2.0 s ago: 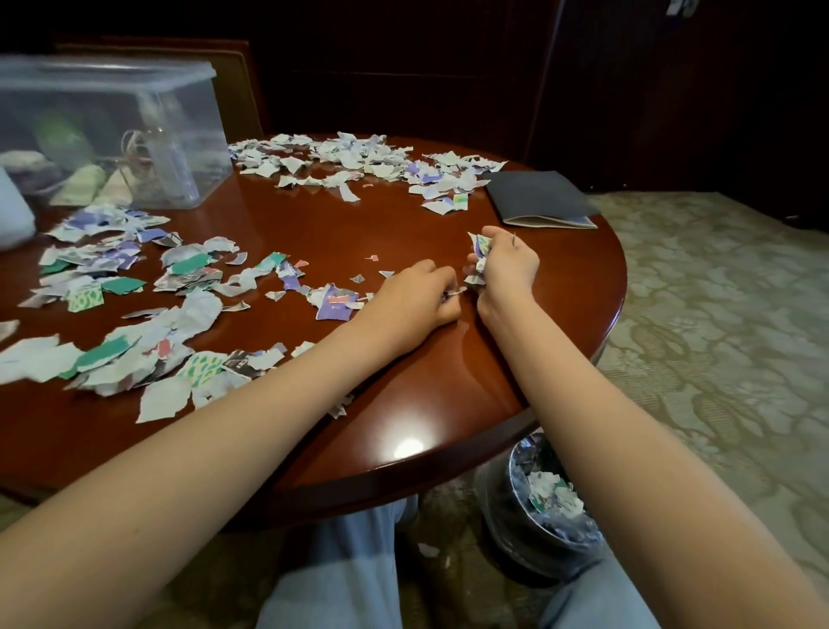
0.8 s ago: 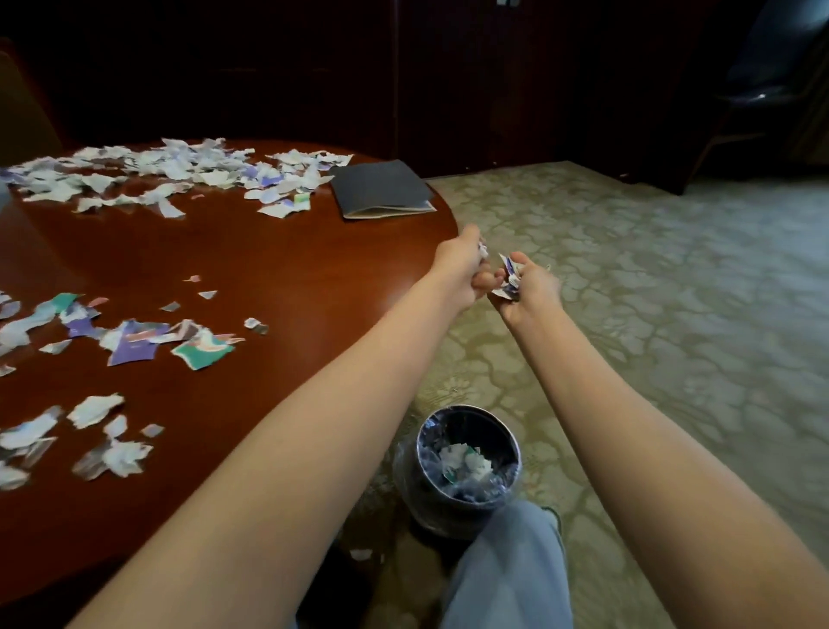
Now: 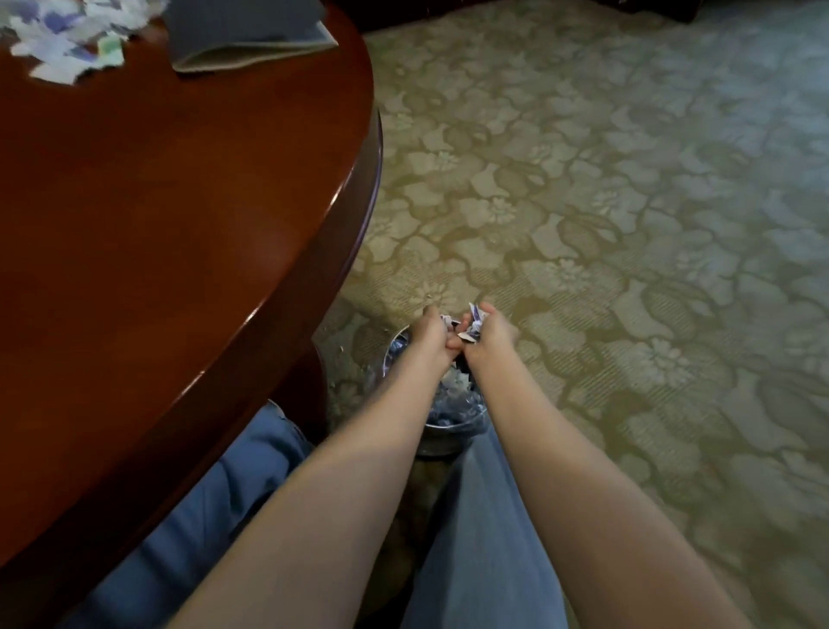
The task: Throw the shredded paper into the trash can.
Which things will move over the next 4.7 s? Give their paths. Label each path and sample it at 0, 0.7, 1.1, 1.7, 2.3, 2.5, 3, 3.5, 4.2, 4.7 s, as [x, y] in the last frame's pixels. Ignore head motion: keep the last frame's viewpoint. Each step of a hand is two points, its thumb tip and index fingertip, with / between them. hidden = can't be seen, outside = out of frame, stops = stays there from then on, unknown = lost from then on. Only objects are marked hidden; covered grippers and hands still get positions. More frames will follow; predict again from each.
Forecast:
handful of white and purple paper scraps: [469, 324] [445, 366] [446, 375] [436, 384] stops
left hand: [431, 315]/[448, 321] [424, 349]/[442, 349] [424, 350]/[442, 347] [442, 363]/[456, 370] [433, 277]/[443, 238] [288, 258]/[310, 210] outside outside outside outside
right hand: [479, 326]/[476, 307] [456, 348]/[457, 347] [456, 353]/[456, 355] [471, 359]/[457, 346] [484, 260]/[456, 240] [408, 219]/[373, 191] outside outside outside outside

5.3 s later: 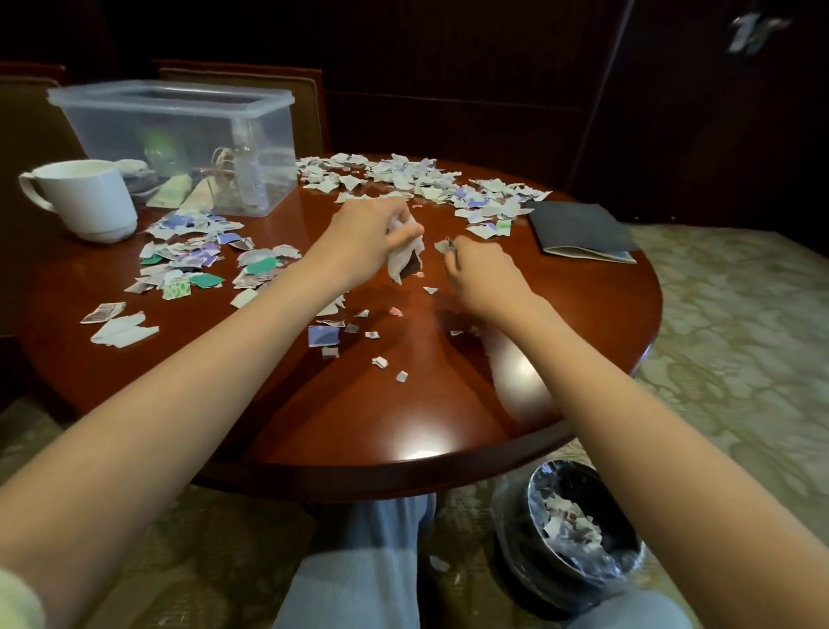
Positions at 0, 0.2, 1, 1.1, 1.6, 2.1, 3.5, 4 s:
bunch of mostly white paper scraps: [405, 253] [442, 234] [583, 259] [575, 249] [574, 246] [693, 285] [583, 486] [580, 481]
left hand: [423, 216]/[410, 221] [464, 187]/[447, 196] [601, 224]/[587, 248] [603, 231]/[584, 252] [599, 236]/[583, 233] [730, 283]/[719, 291] [611, 473]/[594, 466] [608, 471]/[589, 464]
right hand: [449, 249]/[449, 259] [448, 280]/[454, 274] [601, 300]/[600, 285] [587, 298]/[586, 269] [608, 291]/[609, 282] [724, 333]/[711, 327] [615, 497]/[617, 505] [604, 489]/[607, 494]

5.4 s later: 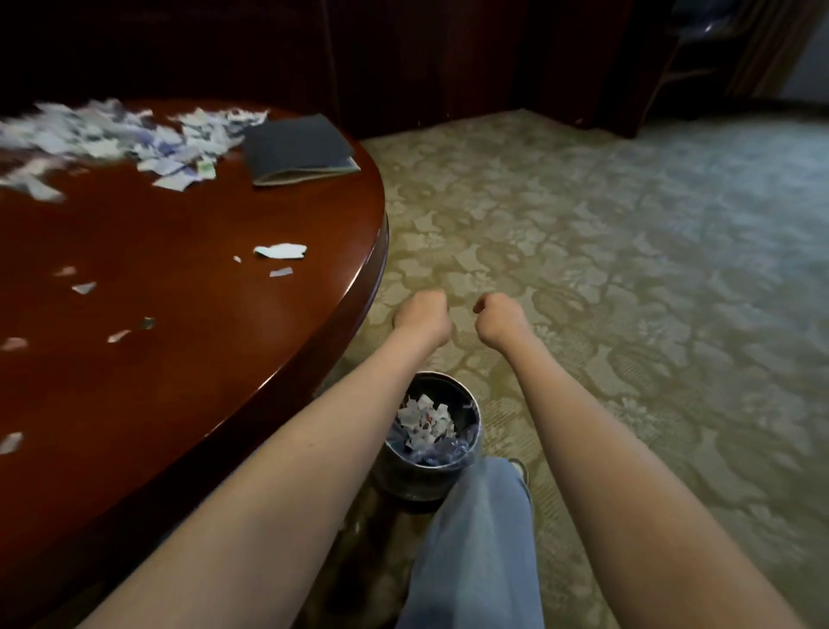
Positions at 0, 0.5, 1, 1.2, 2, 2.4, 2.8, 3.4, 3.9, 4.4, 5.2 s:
left hand: [437, 316]/[441, 309] [392, 216]/[412, 218] [107, 259]/[135, 255] outside/[1, 284] outside outside outside outside outside outside outside
right hand: [486, 317]/[475, 310] [438, 239]/[424, 233] [221, 256]/[240, 239] [123, 284]/[155, 251] outside outside outside outside outside outside outside

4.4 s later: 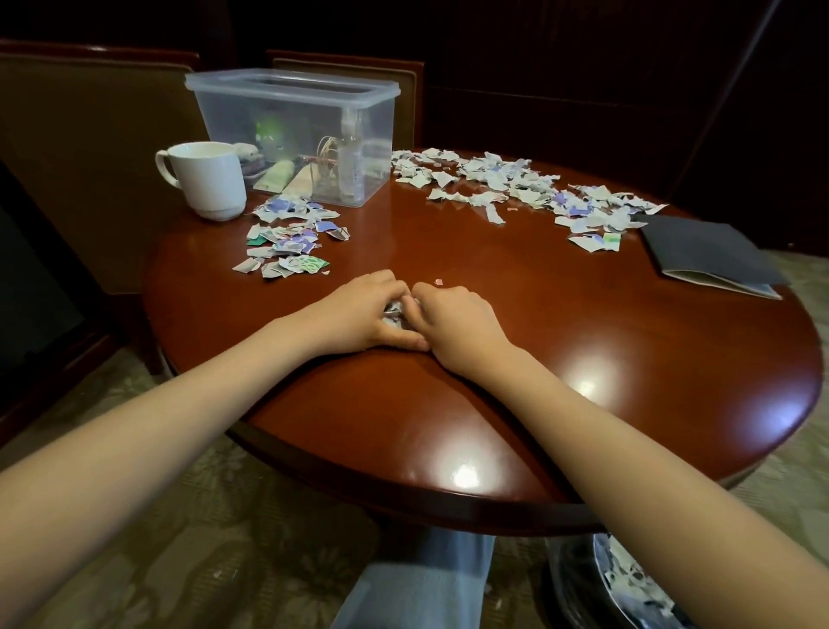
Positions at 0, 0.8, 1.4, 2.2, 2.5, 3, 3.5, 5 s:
bunch of white and green paper scraps: [395, 313] [451, 249] [618, 278] outside outside [783, 520] [710, 555] [654, 577]
left hand: [426, 341]/[407, 315] [464, 231]/[433, 261] [644, 247]/[616, 264] outside outside [792, 516]/[766, 532] [716, 545]/[703, 555] [698, 537]/[695, 538]
right hand: [405, 289]/[415, 301] [494, 237]/[501, 275] [647, 302]/[659, 329] outside outside [808, 556]/[805, 574] [725, 570]/[730, 590] [752, 604]/[749, 603]

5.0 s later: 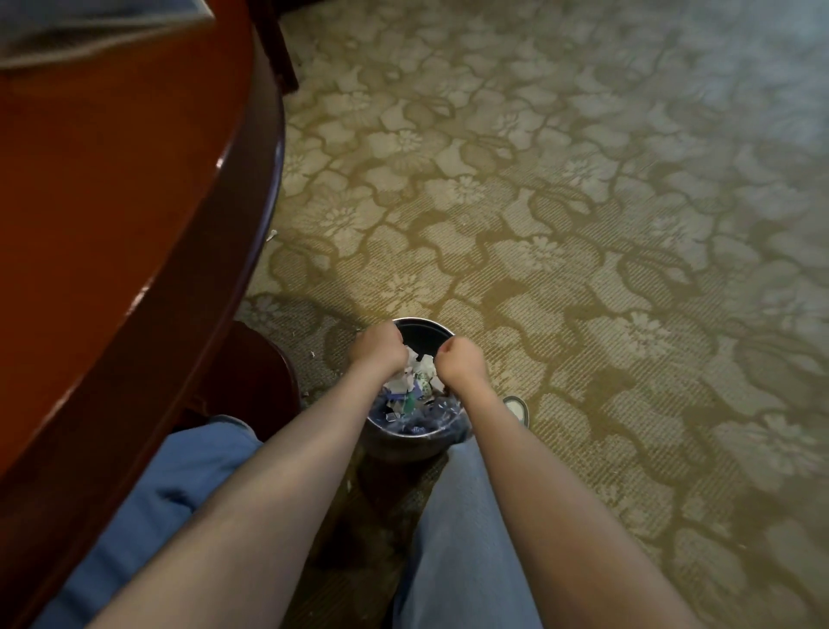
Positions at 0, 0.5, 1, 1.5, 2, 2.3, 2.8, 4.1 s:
left hand: [392, 344]/[397, 342] [415, 272]/[415, 275] [269, 45]/[319, 63] outside unknown
right hand: [452, 361]/[444, 369] [477, 292]/[467, 311] [394, 114]/[391, 131] outside unknown

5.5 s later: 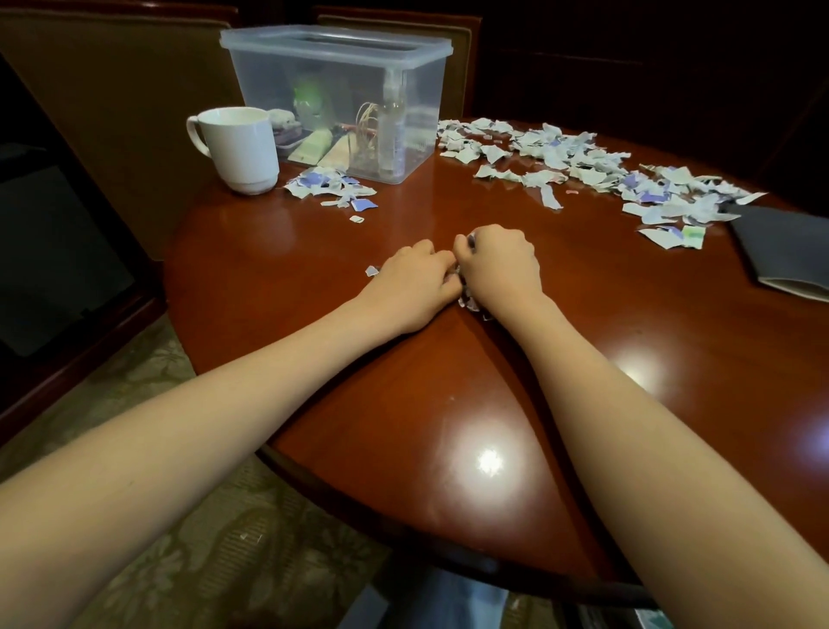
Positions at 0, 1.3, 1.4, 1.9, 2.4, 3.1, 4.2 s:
bunch of multicolored paper scraps: [466, 285] [705, 298] [737, 318] outside outside outside [758, 611]
small wad of purple and white paper scraps: hidden [597, 258] [626, 269] [802, 334] outside hidden [732, 583]
left hand: [456, 263]/[444, 270] [610, 221]/[597, 270] [632, 231]/[624, 277] [811, 289]/[800, 341] outside outside [740, 570]/[709, 577]
right hand: [468, 231]/[479, 264] [736, 243]/[712, 276] [769, 265]/[751, 299] outside outside outside [763, 606]/[760, 623]

